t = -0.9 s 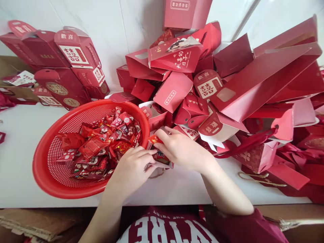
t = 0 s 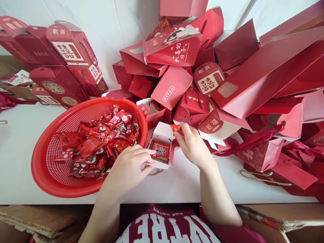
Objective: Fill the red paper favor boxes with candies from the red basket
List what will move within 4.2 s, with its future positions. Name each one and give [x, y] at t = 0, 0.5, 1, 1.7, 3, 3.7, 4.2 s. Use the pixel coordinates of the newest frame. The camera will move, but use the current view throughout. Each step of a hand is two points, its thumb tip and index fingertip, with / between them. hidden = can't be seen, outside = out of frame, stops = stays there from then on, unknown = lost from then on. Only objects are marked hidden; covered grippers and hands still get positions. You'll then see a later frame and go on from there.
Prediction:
small red paper favor box: [161, 147] [159, 150] [162, 152] [164, 154] [166, 150] [170, 152] [163, 151]
left hand: [150, 161]/[151, 166] [153, 162]/[152, 163] [159, 163]/[165, 153] [154, 158]/[157, 145] [169, 161]/[163, 136] [165, 158]/[171, 143] [159, 154]/[151, 133]
right hand: [177, 133]/[178, 135] [167, 148]/[161, 142] [169, 168]/[167, 152] [182, 151]/[183, 146] [174, 163]/[169, 152] [172, 158]/[174, 145] [172, 162]/[172, 148]

